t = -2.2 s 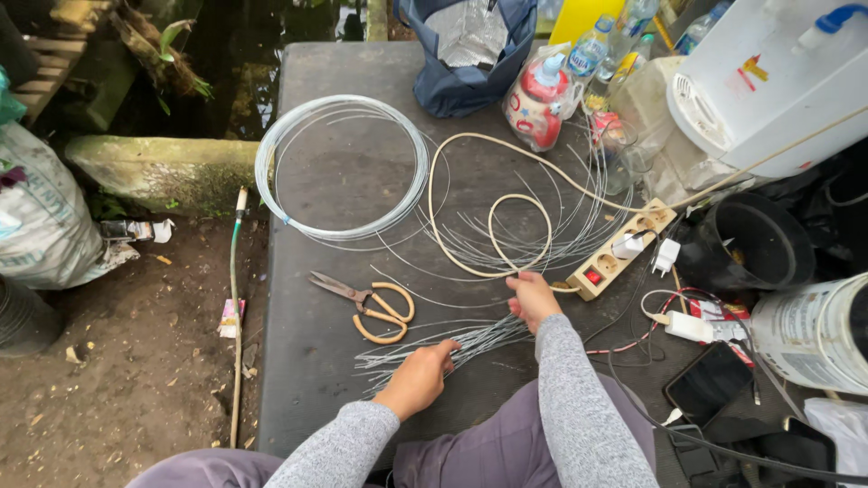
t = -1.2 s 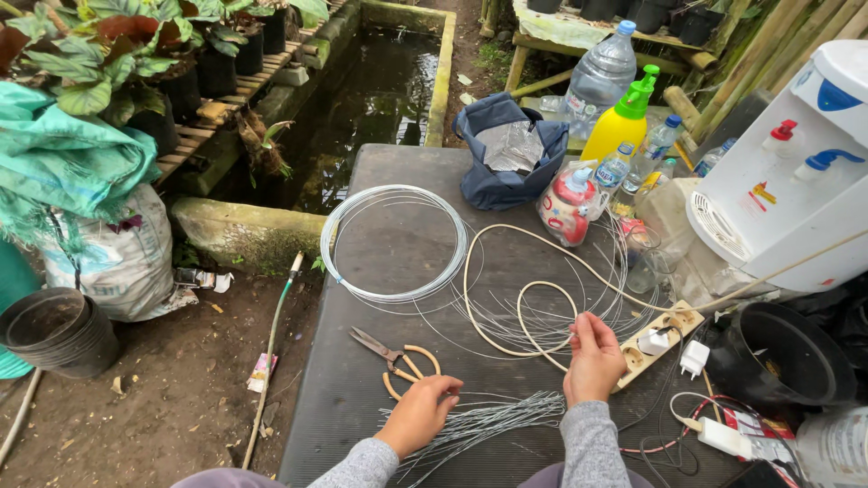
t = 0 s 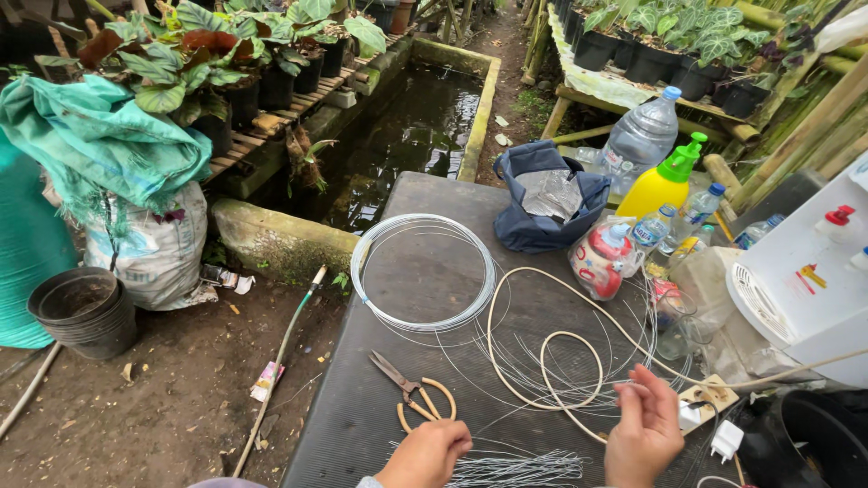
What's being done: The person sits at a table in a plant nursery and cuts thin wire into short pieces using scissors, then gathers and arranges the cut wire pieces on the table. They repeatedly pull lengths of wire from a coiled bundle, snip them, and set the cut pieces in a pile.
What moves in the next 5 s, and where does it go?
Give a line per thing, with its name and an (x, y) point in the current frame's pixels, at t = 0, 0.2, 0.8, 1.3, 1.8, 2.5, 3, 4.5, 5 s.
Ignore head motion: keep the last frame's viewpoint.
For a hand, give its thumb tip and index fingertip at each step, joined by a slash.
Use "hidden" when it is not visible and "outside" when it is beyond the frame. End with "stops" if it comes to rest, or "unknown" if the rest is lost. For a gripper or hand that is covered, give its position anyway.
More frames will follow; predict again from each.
thin wire strand: (545, 399) (553, 382) (498, 247) (506, 261) (494, 260) (496, 251) (496, 251) (484, 258) (469, 262)
left hand: (470, 443)/(468, 444) (456, 413)/(461, 410) (399, 346)/(411, 348) (452, 400)/(448, 358) (451, 411)/(441, 364) (455, 427)/(452, 366) (457, 438)/(465, 370) (464, 454)/(470, 383) (461, 454)/(471, 392)
right hand: (628, 387)/(640, 370) (647, 385)/(660, 383) (604, 381)/(578, 378) (581, 397)/(573, 372) (549, 404)/(553, 377) (498, 400)/(493, 386) (476, 402)/(471, 392) (463, 409)/(459, 396) (459, 415)/(459, 392)

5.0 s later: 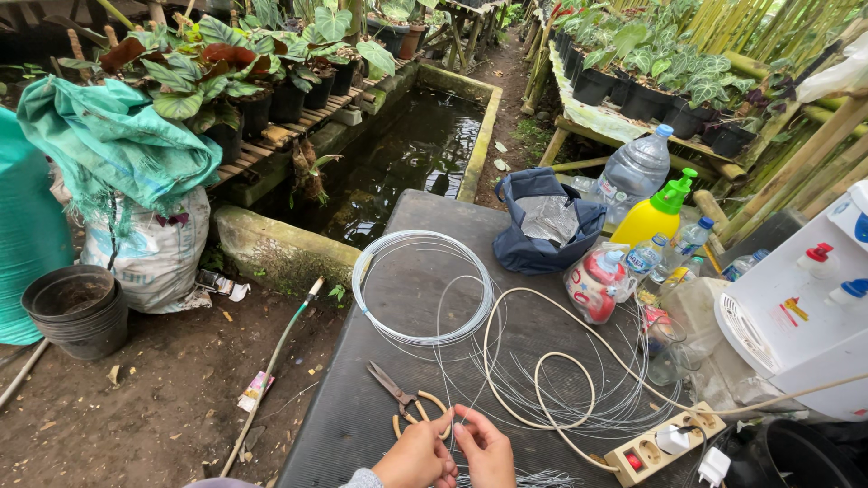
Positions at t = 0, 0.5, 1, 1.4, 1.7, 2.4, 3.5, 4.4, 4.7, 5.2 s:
thin wire strand: (468, 279) (497, 282) (485, 277) (488, 326) (480, 339) (474, 334) (468, 367) (363, 353) (370, 350) (412, 342)
left hand: (454, 455)/(465, 399) (463, 454)/(475, 442) (466, 467)/(482, 453) (465, 474)/(480, 463) (458, 475)/(474, 465) (456, 472)/(468, 464) (481, 435)/(460, 400) (412, 345)/(413, 392) (418, 344)/(418, 387) (448, 388)/(454, 390)
right hand: (453, 422)/(454, 401) (467, 417)/(461, 417) (481, 417)/(469, 416) (480, 432)/(467, 426) (476, 432)/(464, 428) (473, 429)/(469, 414) (479, 414)/(480, 425) (422, 436)/(419, 441) (418, 443)/(424, 449) (437, 421)/(442, 429)

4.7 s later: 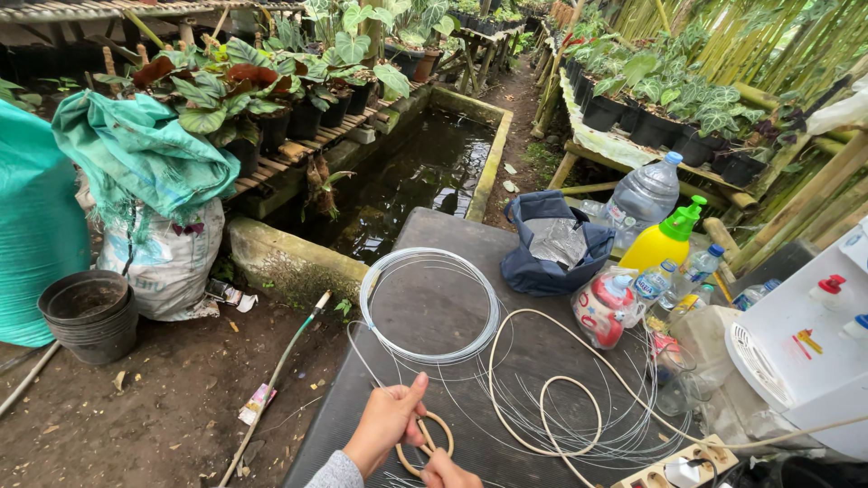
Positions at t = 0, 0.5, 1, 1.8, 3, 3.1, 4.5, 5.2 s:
thin wire strand: (384, 369) (423, 363) (421, 373) (416, 374) (401, 395) (401, 390) (411, 371) (431, 368)
left hand: (430, 365)/(427, 406) (455, 408)/(460, 411) (450, 412)/(454, 416) (438, 389)/(451, 397) (401, 358)/(418, 370) (398, 356)/(415, 366) (428, 374)/(435, 382) (450, 392)/(450, 400)
right hand: (423, 460)/(428, 466) (442, 440)/(446, 447) (447, 445)/(453, 451) (442, 452)/(449, 459) (427, 468)/(439, 476) (424, 468)/(435, 474) (440, 457)/(446, 460) (450, 449)/(454, 455)

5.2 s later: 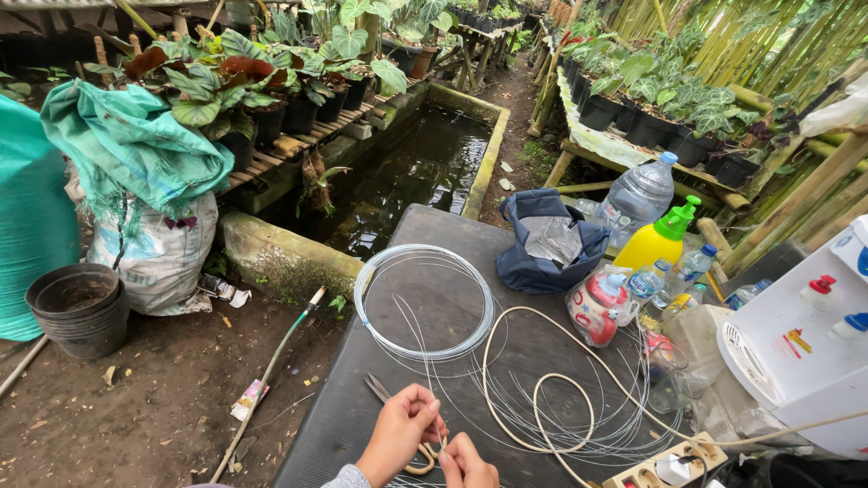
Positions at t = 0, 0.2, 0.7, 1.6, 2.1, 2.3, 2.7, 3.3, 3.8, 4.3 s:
thin wire strand: (426, 366) (424, 373) (419, 370) (416, 371) (413, 370) (408, 369) (404, 380) (395, 382) (397, 380) (397, 372)
left hand: (445, 390)/(446, 398) (444, 394)/(446, 403) (444, 406)/(436, 409) (442, 407)/(437, 414) (441, 401)/(435, 407) (437, 396)/(433, 403) (421, 371)/(429, 372) (402, 370)/(419, 369) (406, 366)/(408, 380) (405, 364)/(411, 378)
right hand: (445, 448)/(449, 454) (447, 449)/(451, 456) (442, 448)/(447, 453) (440, 450)/(447, 455) (442, 445)/(440, 434) (441, 440)/(439, 435) (441, 448)/(438, 442) (435, 464)/(434, 459) (440, 464)/(437, 460) (443, 461)/(441, 456)

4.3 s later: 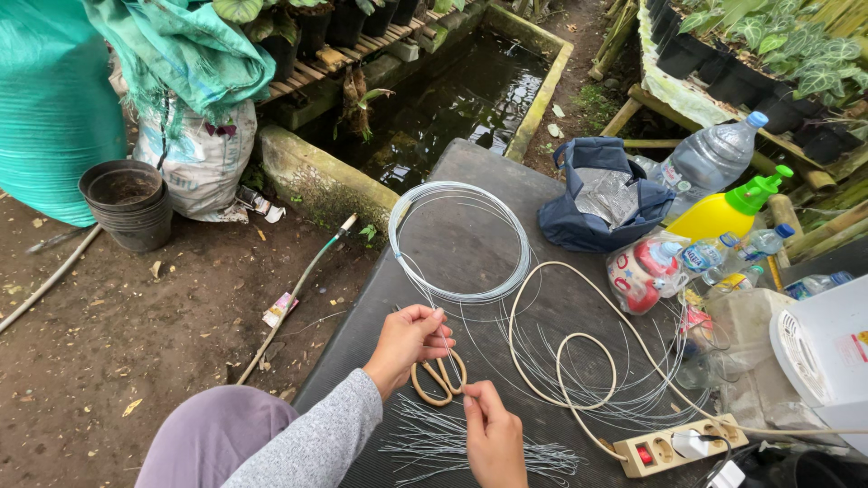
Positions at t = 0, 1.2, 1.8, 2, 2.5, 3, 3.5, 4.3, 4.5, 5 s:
thin wire strand: (434, 309) (425, 327) (423, 331) (420, 336) (420, 341) (435, 336) (434, 329) (434, 328) (433, 330) (426, 333)
left hand: (445, 303)/(448, 317) (418, 278)/(425, 288) (401, 261)/(412, 272) (392, 256)/(404, 267) (377, 251)/(390, 265) (422, 278)/(437, 299) (434, 304)/(443, 302) (430, 298)/(442, 314) (430, 299)/(438, 317) (409, 277)/(423, 295)
right hand: (468, 398)/(466, 393) (476, 412)/(473, 414) (475, 421)/(472, 423) (474, 425)/(473, 428) (478, 426)/(476, 425) (490, 407)/(486, 405) (480, 407)/(479, 407) (481, 404)/(478, 400) (480, 404)/(478, 400) (478, 412)/(477, 409)

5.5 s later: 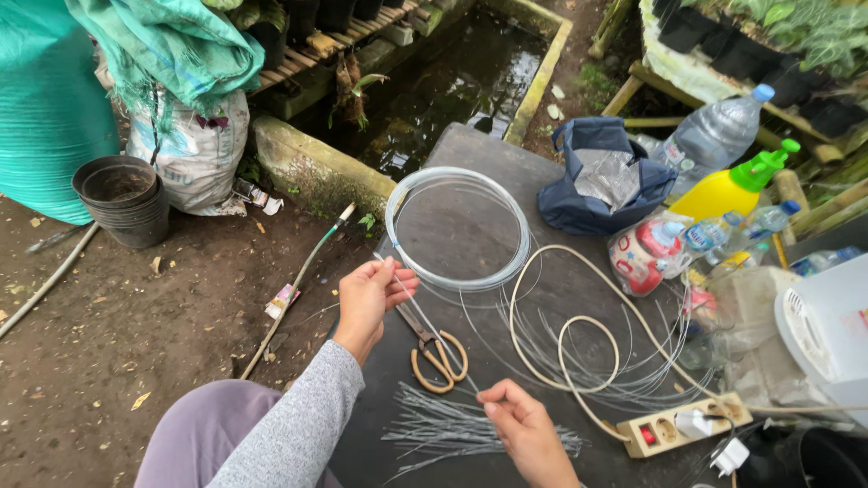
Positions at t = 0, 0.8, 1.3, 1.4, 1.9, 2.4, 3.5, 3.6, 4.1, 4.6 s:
thin wire strand: (427, 323) (436, 319) (447, 302) (478, 311) (536, 434) (560, 439) hidden hidden hidden hidden
left hand: (393, 245)/(406, 255) (451, 327)/(457, 330) (464, 351)/(469, 356) (469, 361)/(478, 367) (488, 440)/(500, 449) (498, 433)/(499, 450) (451, 473)/(494, 458) (451, 473)/(494, 457) (450, 474)/(491, 461) (470, 484)/(488, 464)
right hand: (486, 406)/(481, 402) (472, 403)/(464, 403) (459, 403)/(457, 389) (471, 399)/(475, 378) (606, 398)/(580, 381) (657, 416)/(629, 389) (615, 397)/(617, 405) (616, 399)/(626, 405) (661, 408)/(658, 402) (612, 371)/(611, 365)

